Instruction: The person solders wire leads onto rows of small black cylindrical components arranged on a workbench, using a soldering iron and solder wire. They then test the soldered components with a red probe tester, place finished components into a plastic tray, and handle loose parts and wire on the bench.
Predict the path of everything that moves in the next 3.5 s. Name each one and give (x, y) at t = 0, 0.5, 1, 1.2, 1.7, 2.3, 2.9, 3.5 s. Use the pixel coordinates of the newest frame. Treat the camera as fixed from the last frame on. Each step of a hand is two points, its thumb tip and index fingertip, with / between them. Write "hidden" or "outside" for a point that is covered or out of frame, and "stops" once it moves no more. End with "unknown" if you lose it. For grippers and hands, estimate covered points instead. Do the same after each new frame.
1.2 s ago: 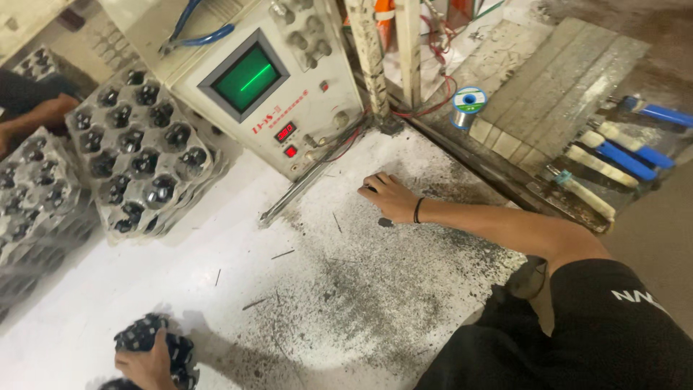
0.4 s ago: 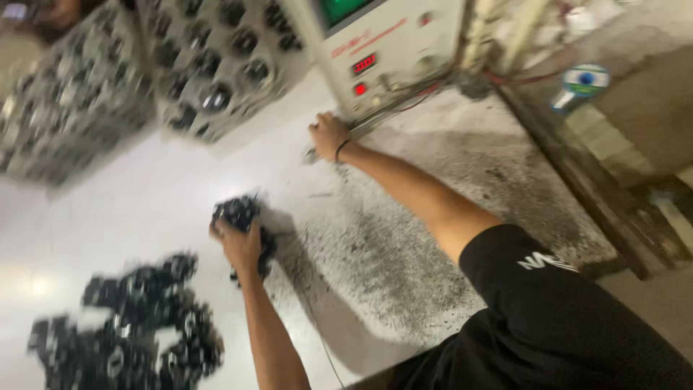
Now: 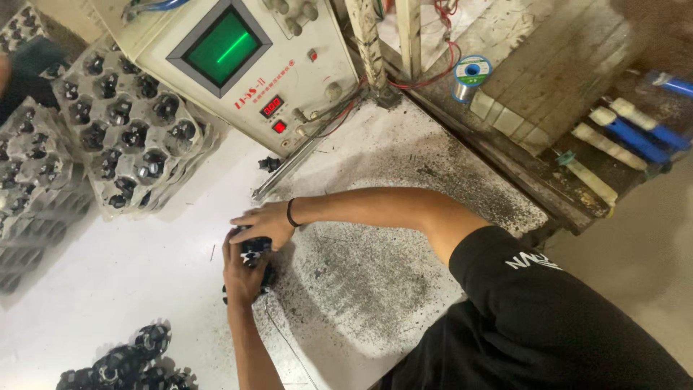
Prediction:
black ring-shaped stator: (253, 245) (360, 179) (380, 145) (377, 135) (375, 87) (385, 89) stops
black ring-shaped stator: (251, 256) (328, 216) (434, 174) (429, 162) (394, 117) (413, 110) stops
black ring-shaped stator: hidden hidden (327, 213) (327, 213) (327, 213) (440, 168) (445, 136) (445, 136)
black ring-shaped stator: hidden (283, 248) (283, 248) (283, 248) (283, 248) (283, 248) (292, 232) (453, 205)
left hand: (267, 252)/(236, 230) (332, 224)/(315, 214) (433, 199)/(418, 181) (384, 160)/(374, 137) (382, 105)/(368, 83) (440, 171)/(418, 150) (317, 214)/(283, 213) (460, 198)/(442, 181)
right hand: (268, 254)/(217, 243) (364, 207)/(368, 185) (417, 164)/(403, 153) (431, 196)/(431, 173) (412, 148)/(405, 128) (437, 147)/(426, 131) (457, 165)/(459, 141) (481, 219)/(453, 190)

